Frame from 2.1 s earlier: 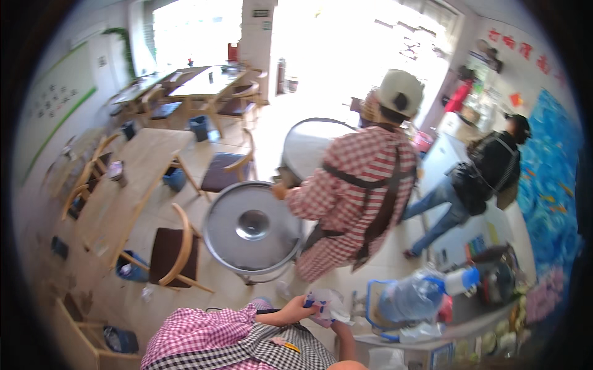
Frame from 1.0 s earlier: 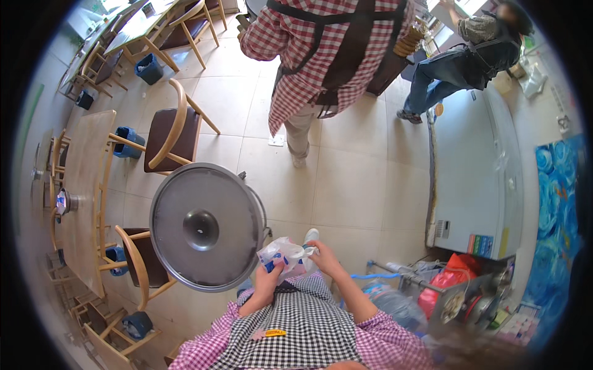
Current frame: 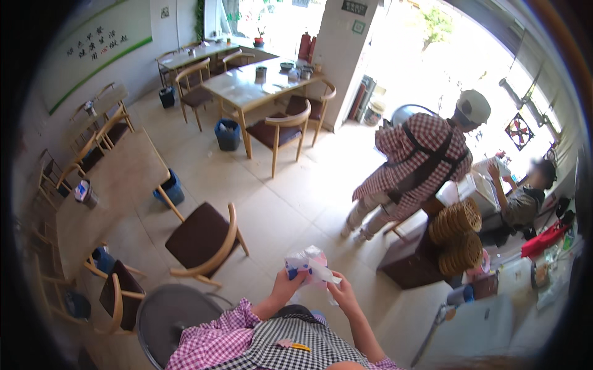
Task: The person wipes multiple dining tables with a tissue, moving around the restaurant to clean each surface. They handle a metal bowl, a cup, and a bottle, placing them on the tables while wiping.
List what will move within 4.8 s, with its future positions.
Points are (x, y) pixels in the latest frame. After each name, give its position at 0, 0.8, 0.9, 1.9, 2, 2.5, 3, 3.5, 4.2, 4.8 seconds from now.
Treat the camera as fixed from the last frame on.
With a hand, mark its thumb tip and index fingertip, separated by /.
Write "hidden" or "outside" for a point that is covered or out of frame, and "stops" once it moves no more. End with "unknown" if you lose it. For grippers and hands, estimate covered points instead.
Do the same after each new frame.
pink and blue tissue pack: (306, 265) (234, 123) (231, 118) (250, 82) (250, 82) (250, 82) (250, 82) hidden hidden hidden
white tissue: (328, 279) (252, 132) (245, 126) (185, 90) (181, 86) (191, 86) (200, 86) (221, 67) (227, 69) (229, 65)
wooden chair with brown seat: hidden (196, 77) (196, 77) (196, 77) (196, 77) (196, 77) (196, 77) (197, 77) (171, 94) (168, 87)
left hand: (305, 272)/(306, 271) (212, 147)/(213, 148) (205, 147)/(206, 148) (167, 76)/(168, 76) (161, 78)/(162, 78) (149, 79)/(150, 79) (168, 73)/(169, 74) (191, 79)/(189, 79) (175, 95)/(173, 98) (180, 82)/(179, 87)
right hand: (328, 282)/(326, 275) (245, 123)/(243, 126) (240, 118)/(238, 121) (185, 87)/(186, 88) (182, 83)/(183, 84) (186, 82)/(187, 84) (202, 84)/(203, 85) (223, 65)/(224, 66) (225, 68)/(224, 69) (231, 72)/(232, 73)

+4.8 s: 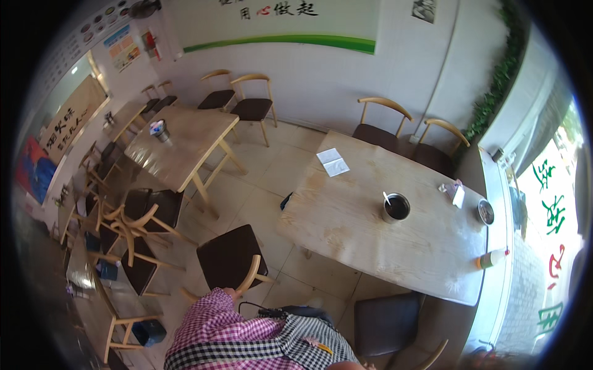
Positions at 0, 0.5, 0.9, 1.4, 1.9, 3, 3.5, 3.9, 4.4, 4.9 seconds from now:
white tissue: (376, 348) (392, 341) (405, 335) (442, 303) (442, 307) (386, 194) (389, 196) (410, 217) (417, 226) (416, 232)
wooden chair with brown seat: (232, 261) (243, 256) stops
light wooden dining table: (389, 217) (389, 217) (389, 217) (402, 232) (392, 237) (370, 242) stops
metal cup of dark sauce: (397, 207) (397, 207) (397, 207) (397, 207) (397, 207) (391, 211) (391, 212) (396, 215) (405, 222) (404, 224)
small metal spoon: (386, 199) (386, 199) (386, 199) (386, 199) (386, 199) (384, 200) (384, 200) (382, 209) (393, 230) (389, 230)
left hand: (240, 291)/(232, 295) (233, 285)/(226, 283) (297, 246)/(291, 255) (302, 247)/(304, 254) (298, 250)/(301, 257) (373, 202)/(371, 203) (377, 203)/(374, 203) (378, 212)/(375, 215) (392, 235)/(392, 239) (389, 233)/(387, 236)
right hand: (357, 357)/(363, 353) outside (412, 331)/(409, 330) (448, 299)/(446, 296) (447, 303)/(445, 300) (387, 194)/(386, 194) (394, 201)/(391, 199) (410, 223)/(409, 220) (417, 231)/(416, 229) (414, 235)/(414, 235)

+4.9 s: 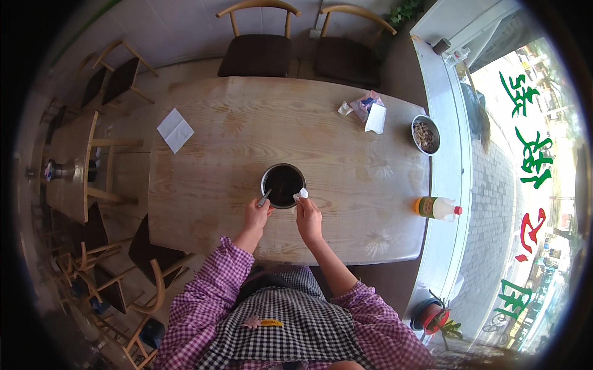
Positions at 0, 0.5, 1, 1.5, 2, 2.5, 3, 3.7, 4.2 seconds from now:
white tissue: (302, 194) (277, 212) (292, 233) (264, 242) (257, 243) (270, 238) (272, 238) (282, 234) (281, 233)
metal cup of dark sauce: (283, 186) (284, 184) (283, 186) (284, 185) (325, 183) (421, 181) (429, 179) stops
small metal spoon: (264, 198) (266, 198) (279, 204) (279, 204) (315, 202) (407, 183) (419, 177) stops
left hand: (268, 199)/(268, 201) (266, 201)/(268, 203) (283, 226)/(296, 224) (263, 237)/(265, 233) (255, 238)/(258, 234) (268, 233)/(271, 229) (270, 233)/(274, 230) (282, 231)/(285, 229) (281, 229)/(284, 227)
right hand: (298, 201)/(299, 200) (280, 207)/(279, 209) (302, 235)/(300, 228) (295, 195)/(298, 195) (331, 195)/(331, 196) (411, 194)/(410, 196) (398, 174)/(393, 171) (447, 218)/(450, 218) (421, 188)/(417, 185)

